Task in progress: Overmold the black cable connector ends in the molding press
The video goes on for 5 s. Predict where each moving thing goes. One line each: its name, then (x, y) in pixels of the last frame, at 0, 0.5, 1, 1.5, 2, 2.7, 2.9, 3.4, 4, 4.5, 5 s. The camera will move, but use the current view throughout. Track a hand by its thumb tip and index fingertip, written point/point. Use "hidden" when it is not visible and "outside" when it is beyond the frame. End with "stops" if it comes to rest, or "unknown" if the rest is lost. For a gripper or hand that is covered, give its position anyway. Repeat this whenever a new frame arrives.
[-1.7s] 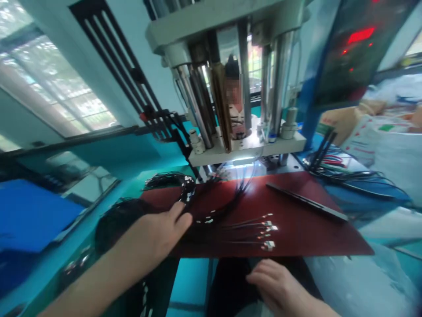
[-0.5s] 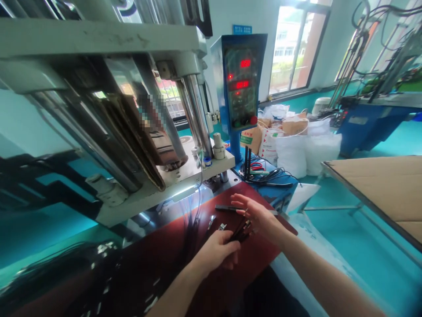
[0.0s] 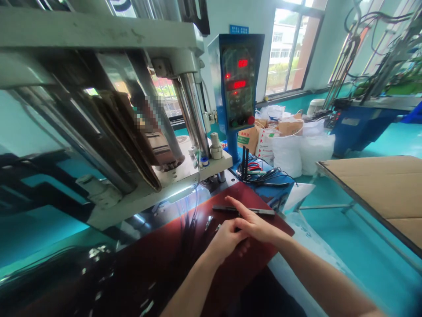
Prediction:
black cable bundle with metal connectors: (231, 240) (230, 228) (235, 232) (242, 232) (238, 227) (239, 223) (238, 224) (236, 221) (236, 222) (231, 221) (234, 222)
left hand: (252, 229)/(250, 238) (245, 228)/(239, 230) (247, 234)/(243, 234) (250, 230)/(248, 239) (248, 226)/(247, 231) (251, 228)/(247, 233) (251, 229)/(245, 235) (244, 223)/(242, 227) (244, 224)/(243, 230) (238, 216)/(236, 217) (241, 216)/(240, 224)
right hand: (232, 222)/(227, 198) (266, 215)/(258, 214) (255, 227)/(254, 224) (253, 216)/(247, 221) (252, 217)/(244, 217) (251, 218)/(245, 208) stops

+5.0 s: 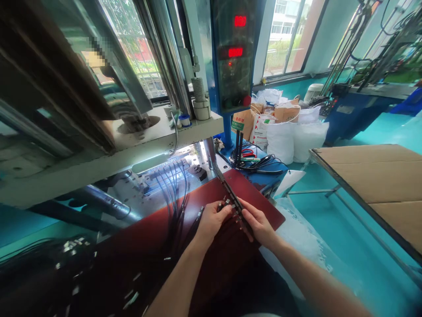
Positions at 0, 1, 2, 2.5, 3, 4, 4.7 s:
black cable bundle with metal connectors: (226, 211) (226, 215) (224, 217) (225, 219) (224, 221) (218, 227) (218, 227)
long metal fixture bar: (235, 203) (231, 203) (231, 203) (233, 204) (229, 204) (224, 207) (224, 207)
left hand: (232, 206)/(232, 213) (231, 206)/(227, 217) (225, 202)/(225, 207) (227, 201)/(226, 208) (227, 200)/(223, 209) (222, 199)/(213, 212) (207, 194)/(211, 202)

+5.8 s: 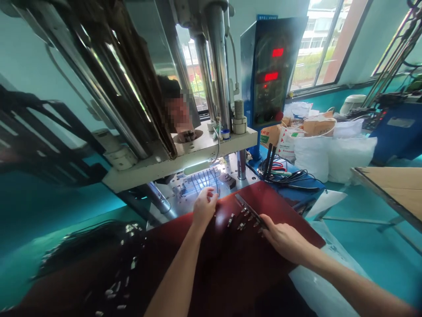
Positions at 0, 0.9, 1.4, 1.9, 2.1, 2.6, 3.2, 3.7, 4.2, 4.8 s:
long metal fixture bar: (256, 216) hidden hidden hidden hidden (261, 225) stops
black cable bundle with overmolded ends: (206, 189) (209, 200) (205, 198) (216, 201) (228, 202) (265, 234) (271, 231) (303, 250) (152, 196) outside
long metal fixture bar: hidden hidden hidden (204, 177) (207, 182) (257, 183) (273, 206) stops
left hand: (216, 196)/(215, 191) (209, 196)/(206, 194) (209, 192)/(205, 191) (213, 191)/(228, 190) (226, 186)/(236, 188) (286, 245)/(287, 257) (291, 242)/(292, 251) (313, 266)/(296, 281) (176, 193)/(184, 212) outside

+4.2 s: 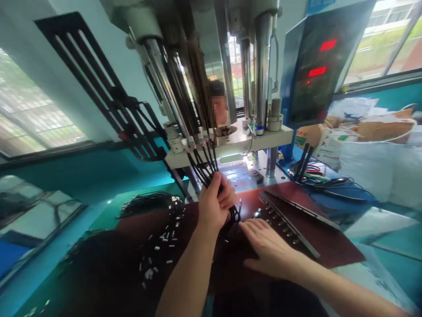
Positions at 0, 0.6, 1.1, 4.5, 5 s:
black cable bundle with metal connectors: (270, 229) (270, 229) (270, 229) (231, 187) (233, 187)
black cable bundle with overmolded ends: (208, 169) (51, 173) (153, 194) hidden hidden
left hand: (221, 170)/(225, 186) (68, 169)/(80, 169) (159, 188)/(158, 188) (225, 178)/(234, 170) (227, 178)/(237, 170)
right hand: (248, 254)/(239, 226) (244, 242)/(236, 245) (306, 248)/(297, 228) (244, 174)/(237, 169) (245, 174)/(238, 170)

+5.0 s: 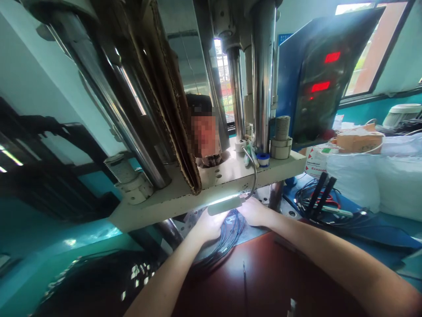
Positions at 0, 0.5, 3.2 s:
left hand: (218, 220)/(231, 207) (216, 218)/(228, 207) (228, 205)/(225, 203)

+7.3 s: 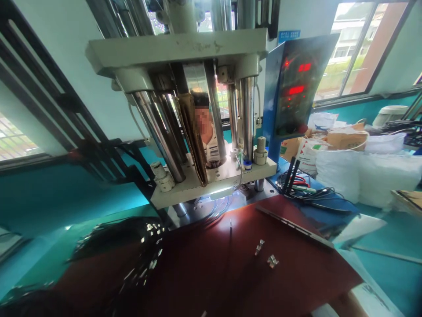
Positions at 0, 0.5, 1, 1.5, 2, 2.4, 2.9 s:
small bunch of black cables with metal connectors: (257, 266) (257, 266) (257, 266) (233, 246) (257, 263) (268, 268) (271, 275)

